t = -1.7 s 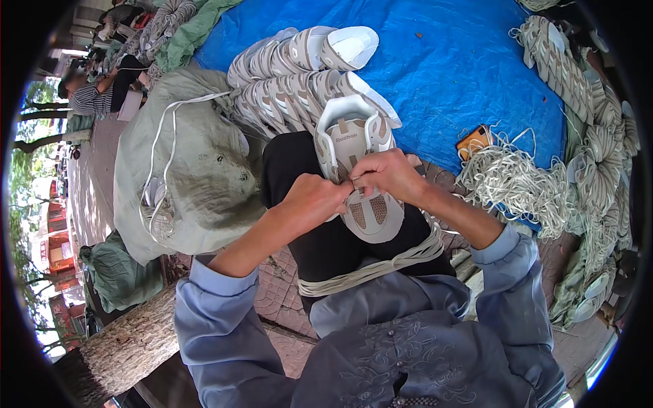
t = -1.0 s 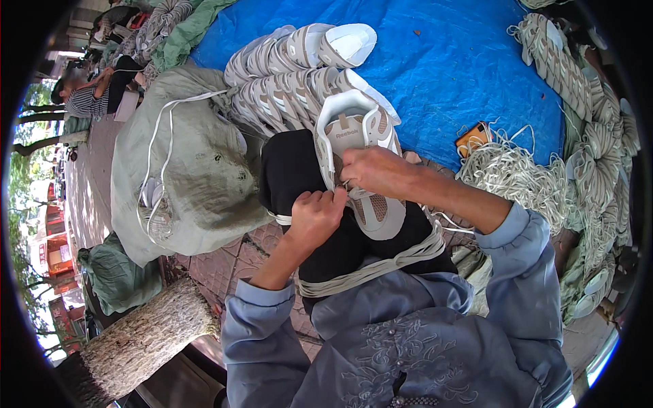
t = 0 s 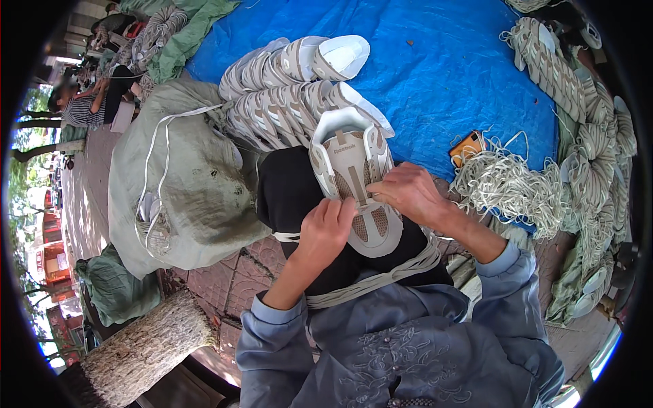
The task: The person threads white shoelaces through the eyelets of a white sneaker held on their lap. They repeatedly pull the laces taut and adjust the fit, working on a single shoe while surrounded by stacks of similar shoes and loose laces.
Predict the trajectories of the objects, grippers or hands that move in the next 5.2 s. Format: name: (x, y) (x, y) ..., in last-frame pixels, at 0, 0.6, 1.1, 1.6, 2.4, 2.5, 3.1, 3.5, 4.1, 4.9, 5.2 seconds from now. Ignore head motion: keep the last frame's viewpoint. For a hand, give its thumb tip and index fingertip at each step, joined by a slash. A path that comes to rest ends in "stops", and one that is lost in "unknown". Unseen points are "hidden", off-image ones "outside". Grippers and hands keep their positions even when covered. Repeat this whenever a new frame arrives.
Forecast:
flat white shoelace: (364, 206) (369, 205) (375, 195) (377, 200) (384, 204) (383, 204) (383, 201) (378, 199) (365, 206) (363, 199) (364, 197)
left hand: (352, 213)/(349, 202) (372, 194)/(372, 199) (368, 189)/(369, 195) (368, 180)/(366, 185) (385, 191)/(383, 196) (384, 193)/(381, 198) (380, 196)/(384, 199) (375, 191)/(373, 189) (361, 189)/(361, 195) (349, 183)/(352, 187) (360, 179)/(364, 181)
right hand: (378, 198)/(375, 190) (381, 201)/(374, 180) (390, 195)/(389, 188) (393, 207)/(395, 206) (387, 203)/(396, 203) (386, 207)/(391, 206) (388, 201)/(391, 191) (389, 199)/(393, 196) (389, 201)/(390, 197) (383, 207)/(381, 188) (358, 215)/(353, 200)

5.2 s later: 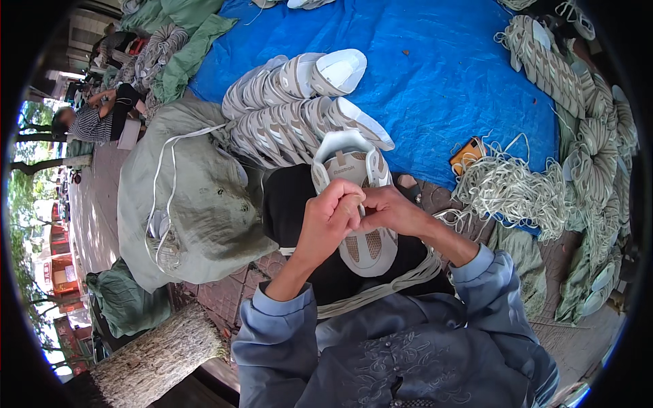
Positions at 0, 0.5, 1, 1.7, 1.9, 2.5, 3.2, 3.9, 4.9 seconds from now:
flat white shoelace: (360, 214) (319, 222) (321, 206) (368, 205) (368, 210) (365, 211) (360, 215) (362, 216) (366, 207)
left hand: (356, 198)/(360, 199) (72, 67)/(82, 55) (119, 62)/(135, 47) (124, 182)/(130, 178) (118, 246)/(122, 244) (313, 231)/(315, 220) (341, 227)/(341, 220) (349, 232)/(346, 225) (335, 223)/(331, 208)
right hand: (356, 231)/(351, 217) (347, 234)/(335, 225) (335, 206)/(333, 186) (434, 73)/(424, 79) (475, 40)/(466, 41) (427, 150)/(419, 140) (374, 219)/(365, 208) (374, 213)/(366, 204) (395, 172)/(386, 171)

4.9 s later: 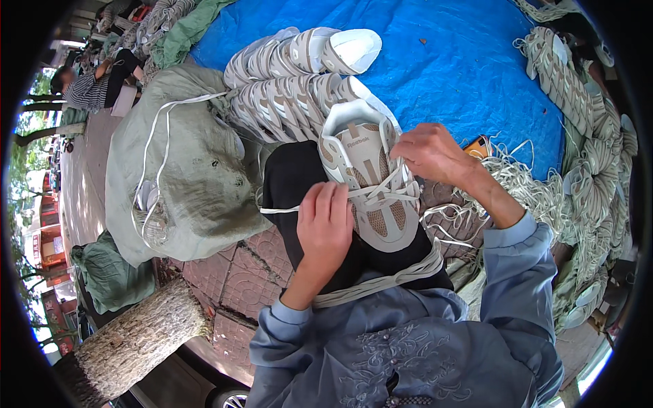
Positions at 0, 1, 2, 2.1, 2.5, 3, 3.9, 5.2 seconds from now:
white and beige sneaker upper: (369, 175) (360, 190) (369, 177) (370, 178) (357, 180) (357, 192) (364, 186) (365, 189)
flat white shoelace: (377, 193) (354, 208) (376, 194) (377, 195) (365, 202) (364, 219) (360, 206) (364, 225)
left hand: (341, 206)/(340, 190) (200, 192)/(204, 186) (117, 188)/(121, 181) (104, 204)/(106, 198) (94, 278)/(95, 273) (100, 301)/(101, 296) (339, 210)/(339, 207) (345, 222)/(343, 215)
right hand: (410, 159)/(401, 157) (403, 201)/(399, 192) (425, 148)/(421, 144) (452, 130)/(444, 122) (615, 146)/(611, 136) unknown

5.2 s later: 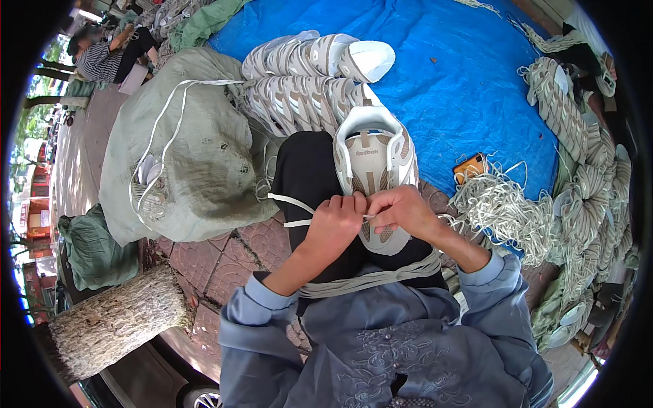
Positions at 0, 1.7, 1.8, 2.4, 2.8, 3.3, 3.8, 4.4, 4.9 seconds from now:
white and beige sneaker upper: (375, 181) (370, 181) (370, 181) (374, 180) (374, 180) (374, 180) (378, 177) (377, 178) (376, 167)
flat white shoelace: (370, 215) (373, 210) (373, 210) (382, 209) (383, 209) (382, 206) (366, 199) (378, 195) (378, 189)
left hand: (351, 212)/(351, 205) (351, 198)/(345, 197) (352, 197)/(346, 196) (375, 189)/(372, 186) (383, 191)/(383, 190) (381, 191)/(379, 193) (333, 165)/(338, 164) (167, 169)/(169, 160) (102, 205)/(106, 200)
right hand: (374, 221)/(371, 219) (389, 212)/(387, 208) (388, 212)/(387, 208) (395, 205)/(398, 203) (392, 202)/(400, 204) (393, 203)/(401, 189) (377, 213)/(382, 190) (538, 104)/(532, 100) (611, 152)/(609, 146)

